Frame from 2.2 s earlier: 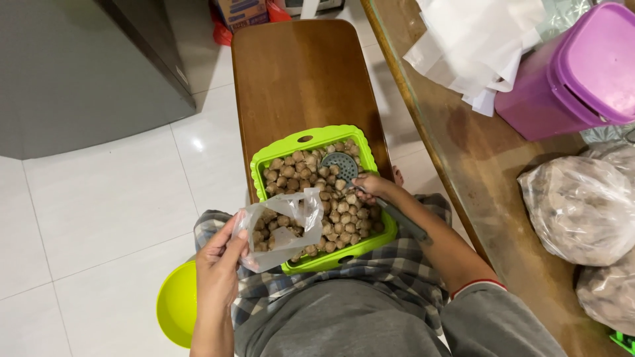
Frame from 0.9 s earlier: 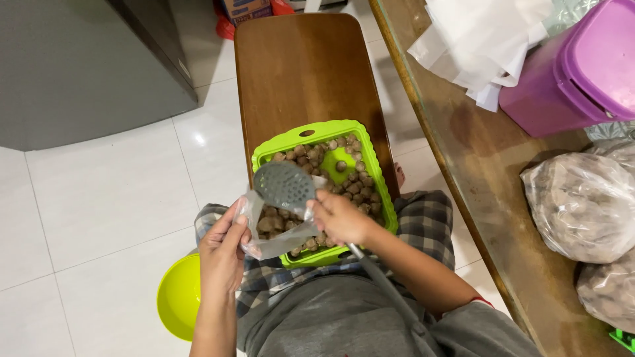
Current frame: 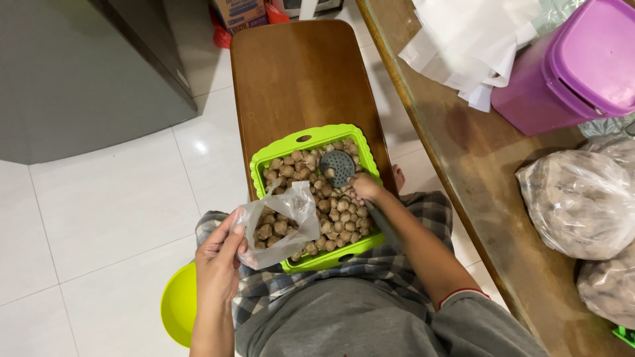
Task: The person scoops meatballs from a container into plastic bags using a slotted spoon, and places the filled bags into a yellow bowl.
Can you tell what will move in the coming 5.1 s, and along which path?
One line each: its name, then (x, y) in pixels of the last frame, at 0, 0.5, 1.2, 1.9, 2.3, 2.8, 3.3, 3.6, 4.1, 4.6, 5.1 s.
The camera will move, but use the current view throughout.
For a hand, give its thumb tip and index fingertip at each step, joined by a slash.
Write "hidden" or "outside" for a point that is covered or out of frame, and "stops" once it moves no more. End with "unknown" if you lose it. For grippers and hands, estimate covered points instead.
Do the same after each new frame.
gray slotted spoon: (366, 198) (375, 197) (353, 240) (355, 247) (372, 204) (355, 204) (356, 198) stops
clear plastic bag of meatballs: (279, 228) (279, 227) (278, 241) (291, 252) (294, 235) (296, 236) (291, 238) (275, 243) (301, 274) (312, 267) (311, 261)
left hand: (240, 228)/(236, 209) (241, 227)/(238, 208) (252, 232)/(244, 206) (276, 236)/(264, 208) (284, 257)/(269, 218) (279, 262)/(270, 219) (263, 259)/(254, 219) (224, 257)/(217, 256) (269, 279)/(264, 277) (313, 263)/(311, 237) (324, 251)/(313, 214)
right hand: (348, 178)/(348, 188) (353, 172)/(353, 180) (316, 234)/(307, 198) (319, 232)/(311, 220) (357, 180)/(356, 185) (343, 197)/(350, 174) (309, 213)/(306, 216) (322, 252)/(320, 250) (348, 283)/(343, 277) (329, 264)/(324, 241) (321, 261)/(321, 230)

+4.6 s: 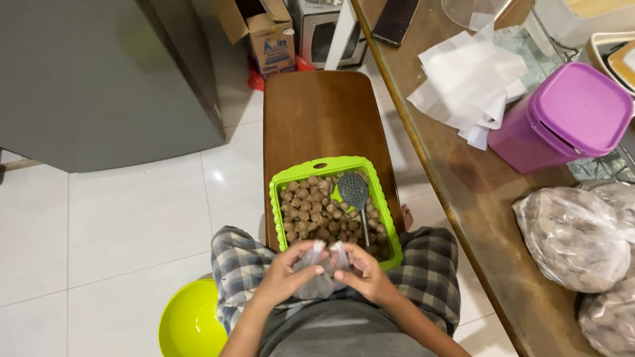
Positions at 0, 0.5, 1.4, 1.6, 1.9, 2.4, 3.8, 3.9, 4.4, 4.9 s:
clear plastic bag of meatballs: (319, 273) (319, 270) (316, 266) (321, 267) (318, 275) (317, 270) (313, 271) (313, 272) (307, 269) (307, 271)
left hand: (321, 269)/(320, 245) (331, 260)/(324, 226) (330, 267)/(327, 266) (329, 263)/(330, 260) (319, 258)/(319, 257) (315, 247)/(308, 252) (309, 274)/(313, 249) (308, 274)/(315, 255) (292, 279)/(295, 272) (285, 264)/(293, 267)
right hand: (336, 272)/(332, 250) (328, 270)/(330, 243) (333, 251)/(324, 252) (324, 243)/(323, 241) (318, 250)/(315, 259) (318, 259)/(321, 260) (315, 273)/(310, 259) (316, 272)/(312, 263) (328, 284)/(327, 281) (329, 271)/(327, 277)

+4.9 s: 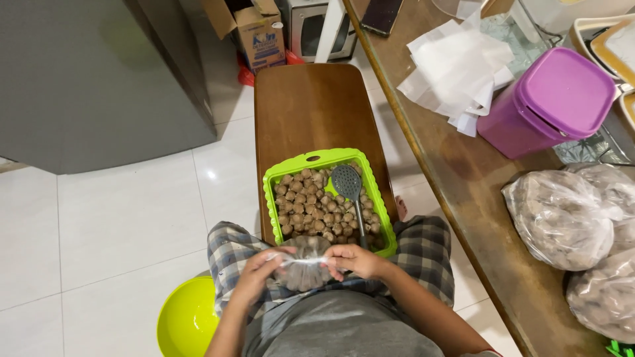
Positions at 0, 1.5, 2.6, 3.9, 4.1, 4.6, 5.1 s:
clear plastic bag of meatballs: (306, 264) (312, 265) (305, 268) (302, 262) (302, 261) (301, 257) (298, 253)
left hand: (284, 258)/(292, 260) (313, 255)/(309, 253) (302, 251)/(298, 249) (298, 251)/(298, 256) (296, 248)/(292, 257) (173, 282)/(180, 279) (217, 288)/(216, 285)
right hand: (328, 264)/(325, 269) (314, 246)/(310, 244) (303, 258)/(301, 252) (317, 280)/(321, 284) (312, 285)/(319, 289) (310, 285)/(304, 246) (306, 270)/(301, 245)

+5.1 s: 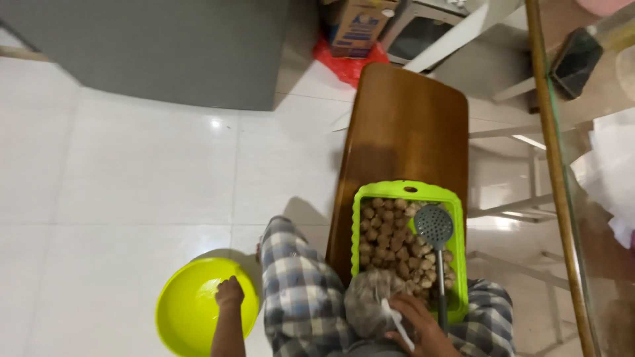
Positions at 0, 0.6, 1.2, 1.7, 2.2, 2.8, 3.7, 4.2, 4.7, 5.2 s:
clear plastic bag of meatballs: (377, 304) (377, 305) (381, 312) (383, 316) (395, 320) (442, 291) (501, 165) stops
yellow bowl: (208, 307) (202, 304) (196, 271) (284, 121) (430, 127) (437, 129) stops
tied bag of meatballs: outside outside outside outside outside outside outside outside outside (518, 207)
left hand: (236, 286)/(234, 280) (238, 281)/(238, 272) (167, 269)/(157, 258) (241, 183)/(237, 174) (389, 154)/(385, 148) (322, 193)/(315, 185) (327, 226)/(323, 217) outside outside (548, 191)/(529, 181)
right hand: (388, 332)/(387, 300) (389, 325)/(386, 305) (398, 335)/(393, 307) (409, 332)/(397, 319) (412, 333)/(406, 323) (466, 294)/(466, 282) (467, 236)/(472, 215) (494, 332)/(516, 325) (492, 332)/(501, 321) (483, 326)/(496, 319)

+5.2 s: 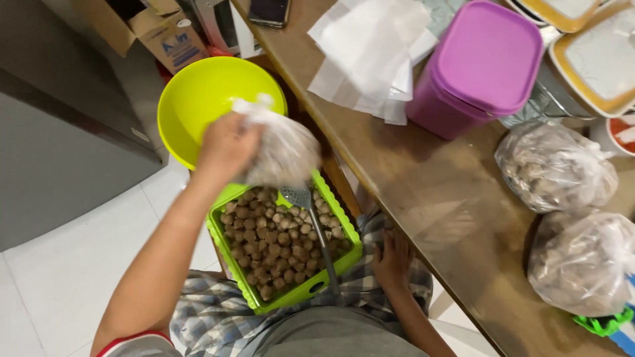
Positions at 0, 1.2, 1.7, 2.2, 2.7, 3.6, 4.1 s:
tied bag of meatballs: (276, 149) (238, 143) stops
tied bag of meatballs: (581, 262) (581, 262) (554, 253) (301, 203) (251, 112) stops
tied bag of meatballs: (556, 169) (556, 169) (556, 169) (556, 169) (556, 169) (577, 180) (507, 219)
left hand: (265, 128)/(258, 126) (568, 251)/(595, 232) (562, 262)/(563, 260) (309, 186)/(322, 165) (253, 131)/(253, 123) (560, 173)/(601, 135) (496, 198)/(514, 177)
right hand: (373, 244)/(385, 231) (387, 241)/(396, 230) (391, 247)/(401, 236) (375, 244)/(384, 232) (373, 244)/(382, 230) (375, 249)/(376, 245) (378, 248)/(383, 244)

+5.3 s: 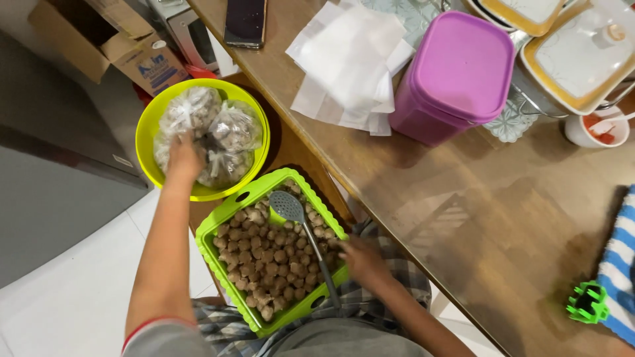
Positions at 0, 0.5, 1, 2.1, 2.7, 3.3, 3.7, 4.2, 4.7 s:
empty clear plastic bag: hidden (321, 103) (290, 123) (209, 274) (215, 249) (275, 239) (278, 244) (270, 253) (285, 248)
left hand: (203, 151)/(193, 131) (160, 281)/(148, 257) (226, 319)/(224, 296) (165, 274)/(185, 258) (164, 273)/(173, 259) (270, 259)/(267, 252) (264, 250)/(268, 252) (240, 296)/(214, 263) (263, 256)/(265, 248)
right hand: (350, 254)/(343, 241) (301, 139)/(313, 109) (306, 143)/(301, 139) (296, 306)/(308, 297) (276, 235)/(276, 234) (279, 248)/(279, 227) (278, 243)/(273, 218) (286, 216)/(287, 198) (287, 262)/(288, 261)

